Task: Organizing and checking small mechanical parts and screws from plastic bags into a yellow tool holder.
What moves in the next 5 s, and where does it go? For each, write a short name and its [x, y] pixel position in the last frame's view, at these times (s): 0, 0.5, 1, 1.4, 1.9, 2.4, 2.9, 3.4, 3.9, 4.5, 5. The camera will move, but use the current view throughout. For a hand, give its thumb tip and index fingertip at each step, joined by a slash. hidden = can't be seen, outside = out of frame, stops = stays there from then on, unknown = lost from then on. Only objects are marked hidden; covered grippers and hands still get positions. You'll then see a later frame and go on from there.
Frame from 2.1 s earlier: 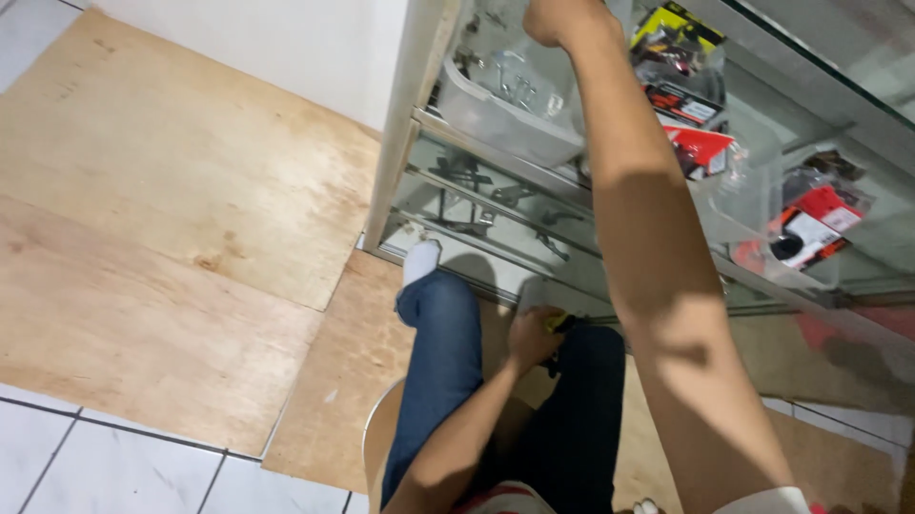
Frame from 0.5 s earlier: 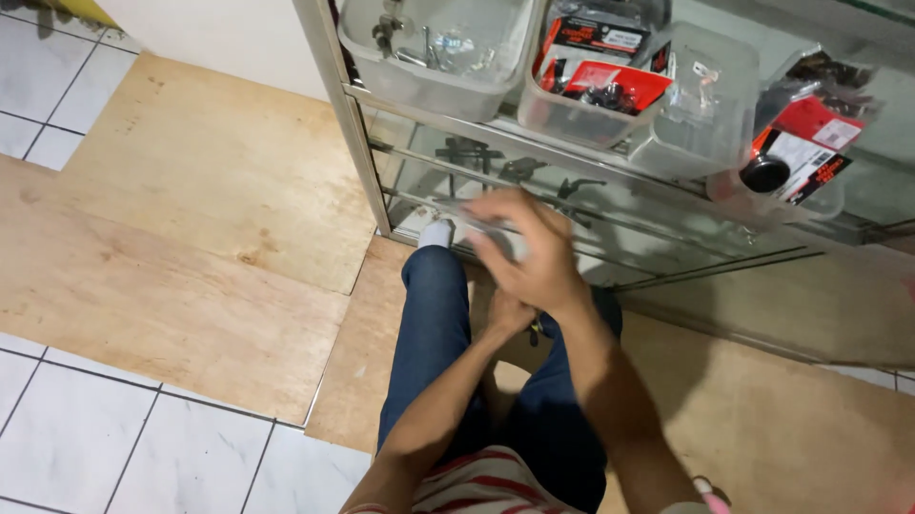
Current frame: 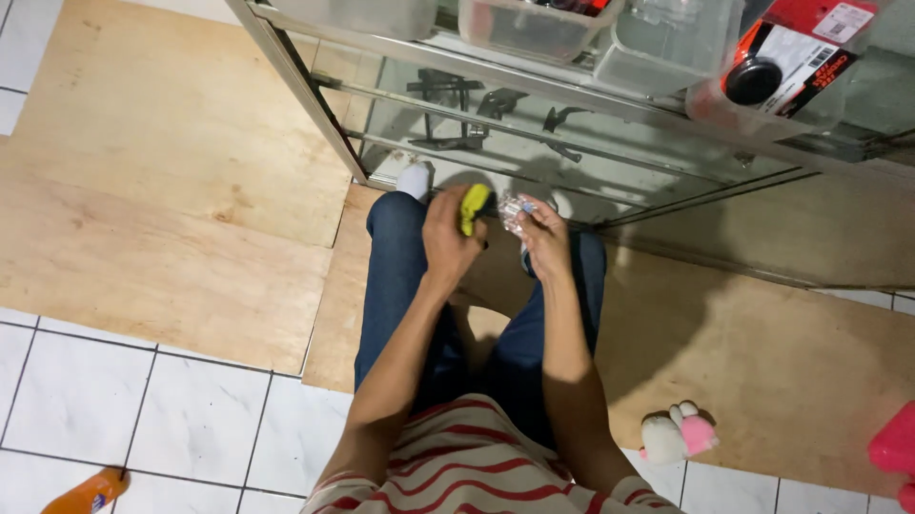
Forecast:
yellow and black cloth: [475, 207] [490, 192] [500, 196] [494, 189] [501, 201] [499, 203] [480, 200] [486, 203] [491, 204] [474, 200] [503, 216]
small clear bag of screws: [515, 213] [523, 213] [521, 211] [516, 220] [519, 225] [511, 231] [514, 226] [522, 223] [516, 226] [514, 223] [522, 234]
left hand: [476, 221]/[467, 189] [485, 222]/[483, 182] [496, 225]/[497, 186] [491, 216]/[493, 176] [500, 230]/[507, 192] [499, 228]/[507, 200] [494, 221]/[506, 194] [502, 223]/[517, 194] [503, 228]/[517, 198] [495, 218]/[501, 192] [512, 234]/[526, 210]
right hand: [522, 216]/[525, 196] [539, 218]/[529, 199] [538, 217]/[529, 198] [532, 220]/[525, 206] [529, 228]/[520, 211] [526, 234]/[517, 217] [530, 229]/[519, 212] stops

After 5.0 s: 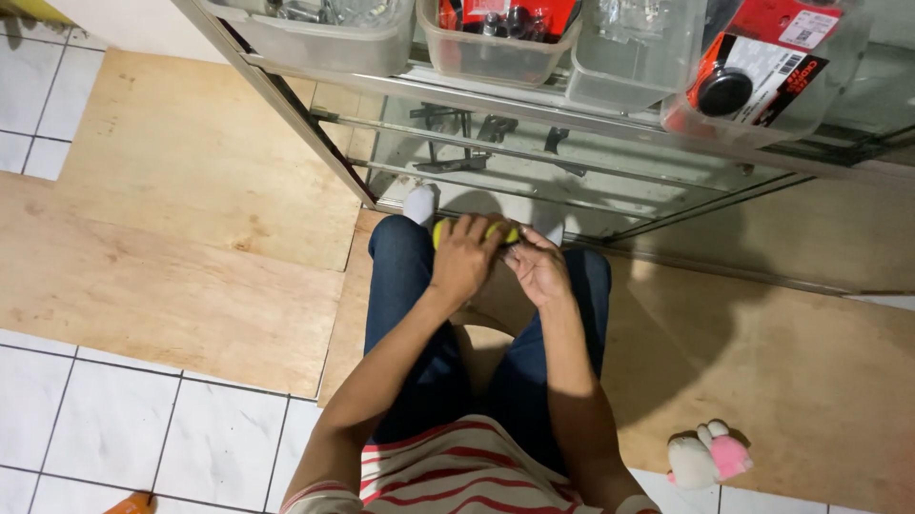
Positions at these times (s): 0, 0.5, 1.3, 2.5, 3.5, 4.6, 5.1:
yellow and black cloth: [483, 233] [497, 247] [469, 211] [469, 211] [473, 227] [487, 223] [492, 225]
small clear bag of screws: [512, 248] [497, 223] [504, 236] [506, 235] [511, 238] [517, 235] [521, 234]
left hand: [493, 250]/[505, 225] [503, 276]/[518, 239] [473, 237]/[478, 201] [474, 239]/[478, 203] [478, 247]/[486, 220] [491, 248]/[501, 220] [495, 257]/[504, 225]

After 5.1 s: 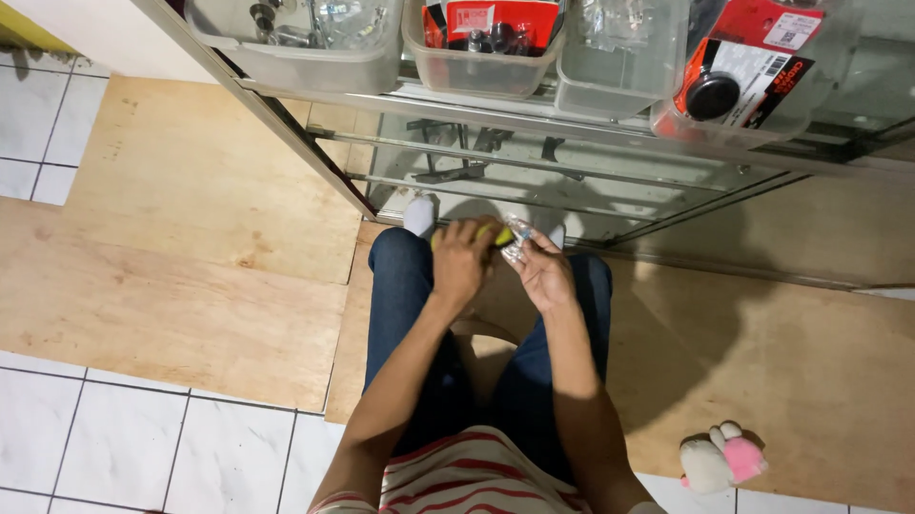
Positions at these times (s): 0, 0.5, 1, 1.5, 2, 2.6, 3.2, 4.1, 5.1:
yellow and black cloth: [486, 234] [509, 272] [523, 268] [518, 260] [472, 218] [500, 270] [517, 293] [505, 270] [485, 259]
small clear bag of screws: [516, 241] [524, 232] [525, 231] [521, 229] [532, 241] [522, 239] [537, 236] hidden hidden
left hand: [491, 265]/[498, 233] [507, 290]/[512, 260] [515, 287]/[521, 250] [516, 280]/[519, 246] [480, 236]/[476, 206] [505, 266]/[505, 243] [516, 290]/[525, 266] [507, 274]/[508, 247] [491, 263]/[490, 238]
right hand: [527, 246]/[521, 224] [537, 239]/[531, 220] [535, 242]/[531, 219] [536, 245]/[528, 223] [536, 239]/[527, 228] [516, 240]/[520, 231] [546, 236]/[553, 223] outside [212, 40]/[201, 8]

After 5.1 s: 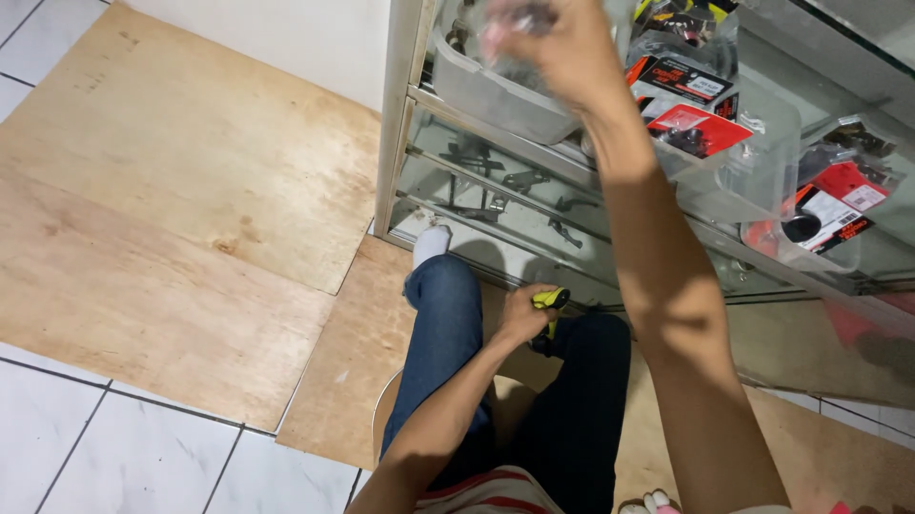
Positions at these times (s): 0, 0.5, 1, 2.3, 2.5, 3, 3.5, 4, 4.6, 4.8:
yellow and black cloth: [548, 306] [529, 287] [574, 294] [593, 282] [586, 310] [573, 301] [579, 316] [587, 312] [593, 320] [585, 295]
small clear bag of screws: [515, 29] [586, 286] [560, 313] [594, 311] [595, 311] [591, 302] [592, 306] [605, 307] [593, 299] [596, 318]
left hand: [554, 311]/[555, 287] [538, 297]/[534, 270] [576, 314]/[591, 292] [594, 306]/[608, 282] [585, 335]/[604, 319] [582, 331]/[599, 318] [595, 347]/[607, 333] [594, 334]/[607, 321] [599, 338]/[613, 323] [598, 320]/[614, 304]
right hand: [488, 56]/[490, 25] [590, 289]/[582, 278] [554, 317]/[554, 309] [600, 323]/[592, 298] [595, 321]/[588, 299] [600, 316]/[593, 300] [604, 318]/[593, 297] stops

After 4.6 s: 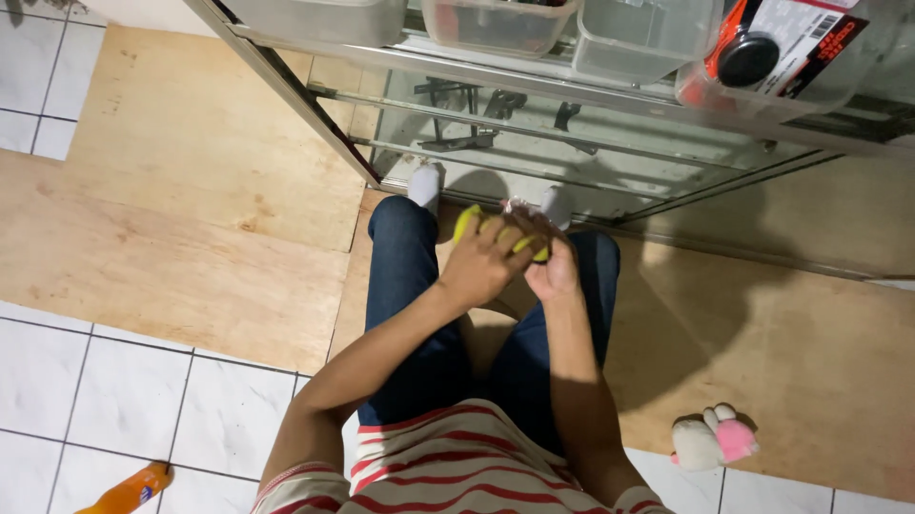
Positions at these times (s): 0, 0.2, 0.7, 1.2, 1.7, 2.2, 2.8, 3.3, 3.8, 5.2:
yellow and black cloth: [499, 236] [484, 210] [485, 221] [496, 241] [503, 239] [498, 242] [492, 235] [496, 240] [500, 237] [464, 213]
small clear bag of screws: [519, 211] [525, 231] [523, 229] [502, 216] [516, 228] [512, 225] [508, 222] [504, 219] [509, 215] [515, 222]
left hand: [510, 254]/[524, 234] [506, 234]/[521, 212] [502, 248]/[518, 225] [505, 269]/[525, 240] [495, 259]/[506, 227] [492, 260]/[501, 233] [494, 255]/[509, 227] [493, 256]/[505, 233] [491, 253]/[505, 225] [473, 232]/[477, 200]
right hand: [539, 223]/[522, 206] [538, 226]/[524, 207] [535, 230]/[522, 215] [528, 229]/[514, 214] [522, 225]/[511, 214] [515, 225]/[506, 217] [521, 225]/[513, 218] [516, 225]/[504, 217] [523, 220]/[513, 214] [531, 215]/[514, 207]

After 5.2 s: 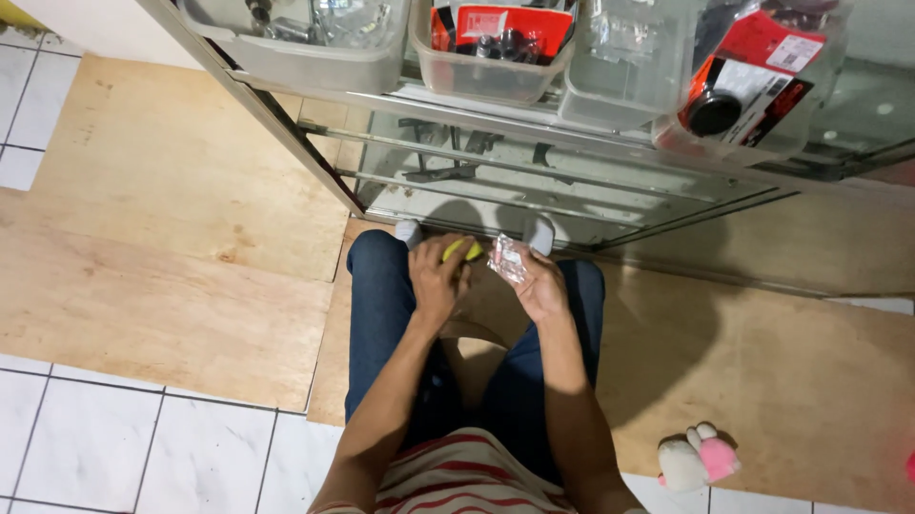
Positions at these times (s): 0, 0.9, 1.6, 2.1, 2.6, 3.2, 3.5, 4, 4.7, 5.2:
yellow and black cloth: [460, 251] [502, 292] [509, 277] [501, 292] [518, 297] [503, 291] [494, 286] [504, 293] [513, 305] [513, 309]
small clear bag of screws: [508, 258] [533, 238] [554, 278] [536, 277] [533, 266] [532, 275] [528, 282] [533, 290] [528, 264] [526, 265]
left hand: [468, 270]/[473, 240] [512, 302]/[525, 281] [505, 294]/[525, 259] [494, 299]/[506, 271] [510, 311]/[528, 283] [499, 315]/[522, 286] [492, 304]/[507, 270] [503, 313]/[522, 281] [517, 329]/[541, 300] [517, 326]/[538, 296]
right hand: [523, 252]/[506, 244] [561, 240]/[535, 225] [580, 274]/[555, 254] [558, 275]/[537, 256] [544, 273]/[527, 256] stops

